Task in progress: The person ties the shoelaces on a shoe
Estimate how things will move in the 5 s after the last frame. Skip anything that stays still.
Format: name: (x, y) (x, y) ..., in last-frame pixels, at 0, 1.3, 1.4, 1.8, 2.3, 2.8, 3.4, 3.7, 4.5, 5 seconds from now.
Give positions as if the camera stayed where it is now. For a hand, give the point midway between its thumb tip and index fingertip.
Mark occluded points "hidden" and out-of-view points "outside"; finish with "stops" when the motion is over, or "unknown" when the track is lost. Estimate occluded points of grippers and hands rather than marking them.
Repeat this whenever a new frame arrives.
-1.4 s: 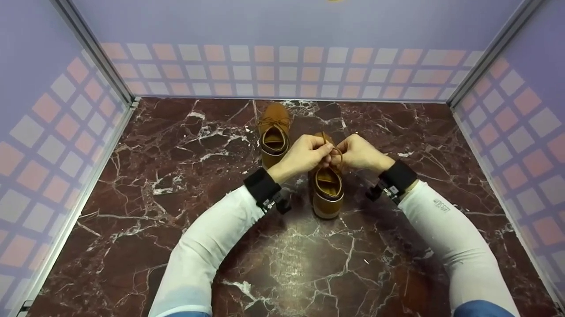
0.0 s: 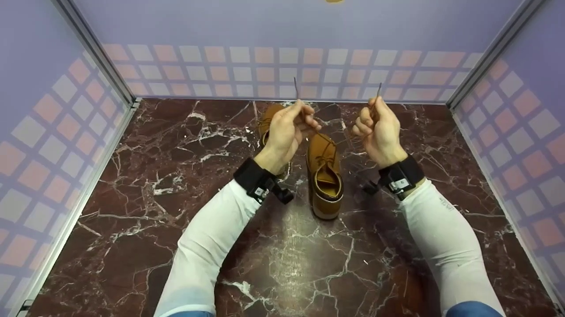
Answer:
brown shoelace: (328, 155) (324, 163) (324, 163) (325, 165) (326, 165) (331, 165) (333, 165) stops
left hand: (302, 104) (285, 143) (286, 142) (303, 138) (310, 169) (317, 169) (316, 170) (314, 169) (330, 152) (332, 149)
right hand: (372, 98) (378, 140) (376, 139) (360, 137) (339, 163) (341, 166) (344, 167) (345, 169) stops

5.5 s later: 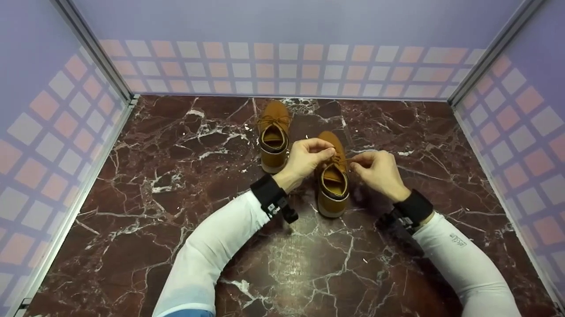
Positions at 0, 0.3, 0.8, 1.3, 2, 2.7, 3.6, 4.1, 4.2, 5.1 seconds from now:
left hand: (332, 147) (331, 147) (332, 148) (332, 148) (331, 149) (331, 147) (322, 141) (307, 148) (306, 149) (302, 140)
right hand: (348, 159) (349, 153) (350, 140) (345, 125) (317, 122) (322, 134) (331, 144) (330, 145) stops

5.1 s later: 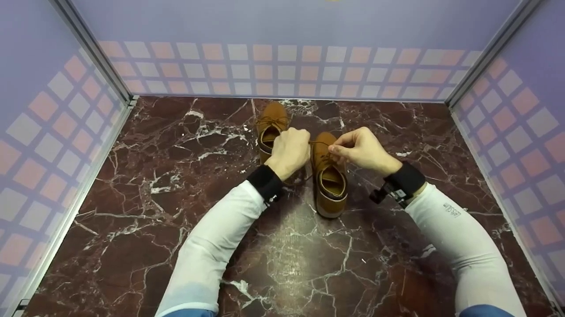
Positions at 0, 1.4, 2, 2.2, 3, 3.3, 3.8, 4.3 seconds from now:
left hand: (300, 141) (330, 133) (340, 145) (343, 159) (328, 155) (326, 157) (330, 152) (329, 151)
right hand: (326, 148) (331, 145) (333, 144) (333, 143) (331, 144) (330, 143) (334, 149) (336, 167)

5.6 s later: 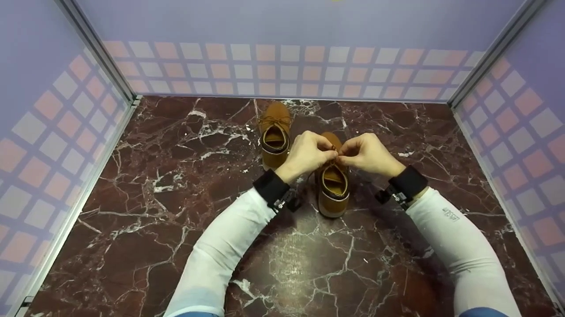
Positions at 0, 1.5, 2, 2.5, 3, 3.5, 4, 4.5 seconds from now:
left hand: (332, 149) (333, 152) (326, 145) (320, 148) (309, 154) (314, 150) (319, 146) (309, 155)
right hand: (334, 156) (332, 153) (337, 144) (344, 146) (351, 152) (351, 154) (347, 149) (352, 152)

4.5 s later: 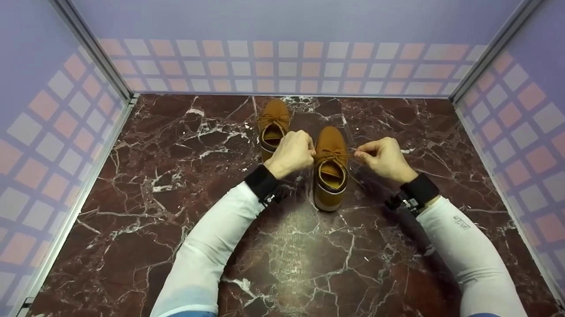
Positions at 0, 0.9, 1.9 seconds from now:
tan suede shoe: (330, 169) (330, 168) (314, 135)
brown shoelace: (333, 154) (331, 152) (314, 124)
left hand: (309, 153) (319, 150) (304, 128)
right hand: (352, 149) (338, 149) (320, 122)

